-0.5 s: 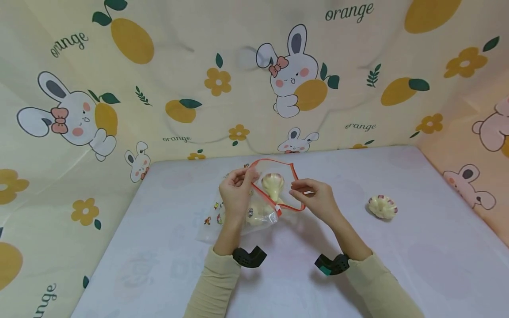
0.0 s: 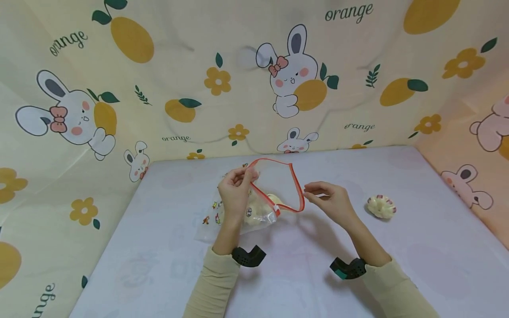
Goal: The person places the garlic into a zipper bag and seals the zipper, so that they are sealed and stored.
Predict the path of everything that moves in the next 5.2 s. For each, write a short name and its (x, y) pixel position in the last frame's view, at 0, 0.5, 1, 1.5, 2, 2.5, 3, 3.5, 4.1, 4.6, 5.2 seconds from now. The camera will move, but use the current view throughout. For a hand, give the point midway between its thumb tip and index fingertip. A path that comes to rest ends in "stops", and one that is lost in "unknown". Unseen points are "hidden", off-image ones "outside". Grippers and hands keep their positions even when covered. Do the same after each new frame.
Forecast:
right hand: (309, 191) (320, 190) (333, 190) (349, 189) (363, 187) (376, 186) (383, 188) (382, 193) (383, 200) stops

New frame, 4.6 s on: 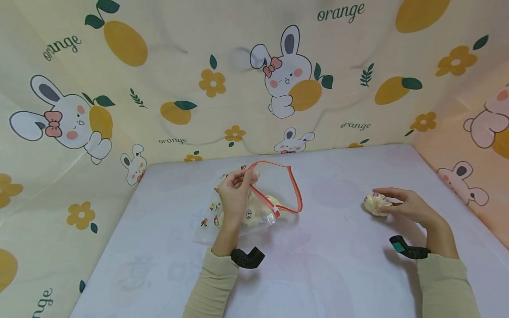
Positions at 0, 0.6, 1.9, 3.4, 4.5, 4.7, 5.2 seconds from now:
white garlic bulb with purple streaks: (377, 204) (377, 204) (359, 189) (328, 180) (317, 181) (314, 181) (308, 182)
right hand: (380, 200) (379, 199) (367, 184) (336, 175) (324, 176) (322, 177) (318, 179)

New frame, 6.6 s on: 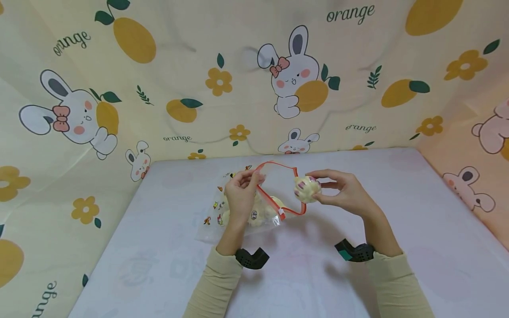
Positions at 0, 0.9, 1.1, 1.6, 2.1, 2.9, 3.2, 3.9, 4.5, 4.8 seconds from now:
white garlic bulb with purple streaks: (307, 189) (299, 191) (297, 191) (292, 190) (288, 189) (275, 189) (275, 189) (280, 191) (283, 194) (283, 195)
left hand: (263, 171) (264, 171) (264, 171) (264, 171) (264, 172) (265, 173) (267, 173) (277, 177) (284, 183) (293, 190)
right hand: (315, 187) (309, 189) (307, 189) (301, 188) (298, 186) (293, 189) (294, 192) (303, 204) (308, 214) (307, 224)

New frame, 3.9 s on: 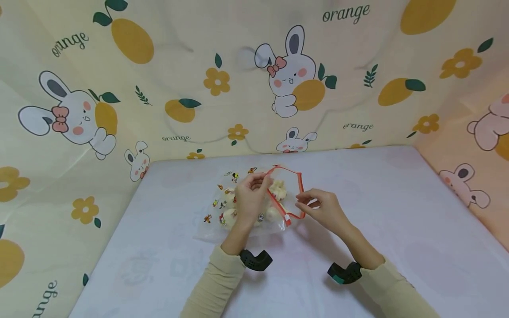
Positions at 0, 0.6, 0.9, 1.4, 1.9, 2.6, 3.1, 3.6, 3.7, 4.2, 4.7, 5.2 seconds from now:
left hand: (275, 176) (282, 181) (291, 188) (301, 199) (298, 207) (290, 250) (300, 265) (304, 258) (304, 258) (293, 249) (289, 246) (288, 246)
right hand: (301, 202) (306, 212) (305, 222) (309, 234) (309, 240) (305, 255) (302, 255) (300, 254) (298, 255) (290, 246) (287, 239) (297, 226)

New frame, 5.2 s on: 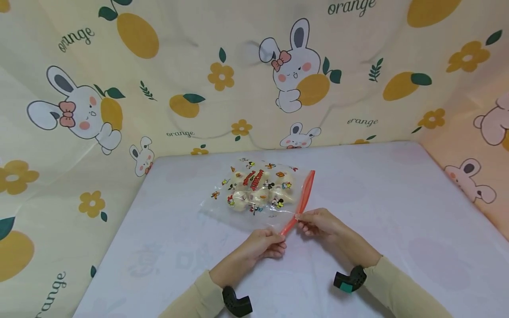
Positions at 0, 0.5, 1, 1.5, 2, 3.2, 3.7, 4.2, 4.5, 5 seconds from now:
clear printed zipper bag with red seal: (258, 193) (259, 193) (267, 192) (271, 191) (271, 191) (273, 191) stops
white garlic bulb with purple streaks: (284, 181) (284, 182) (295, 181) (299, 183) (300, 183) (302, 183) stops
left hand: (291, 240) (295, 240) (296, 239) (291, 240) (285, 239) (280, 240) (279, 240) stops
right hand: (300, 221) (297, 225) (305, 224) (305, 225) (305, 220) (309, 217) (313, 215) (313, 215) stops

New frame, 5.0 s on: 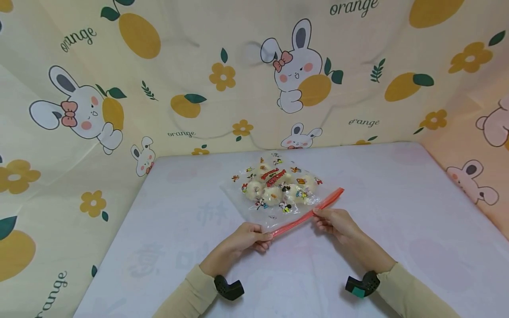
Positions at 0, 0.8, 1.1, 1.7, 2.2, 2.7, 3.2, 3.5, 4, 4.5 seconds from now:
left hand: (277, 239) (274, 238) (274, 238) (271, 236) (268, 235) (267, 235) (264, 236) (263, 235) (259, 234) (256, 232)
right hand: (317, 213) (322, 210) (323, 210) (323, 209) (326, 208) (327, 208) (330, 210) (330, 210) (332, 211) (336, 213)

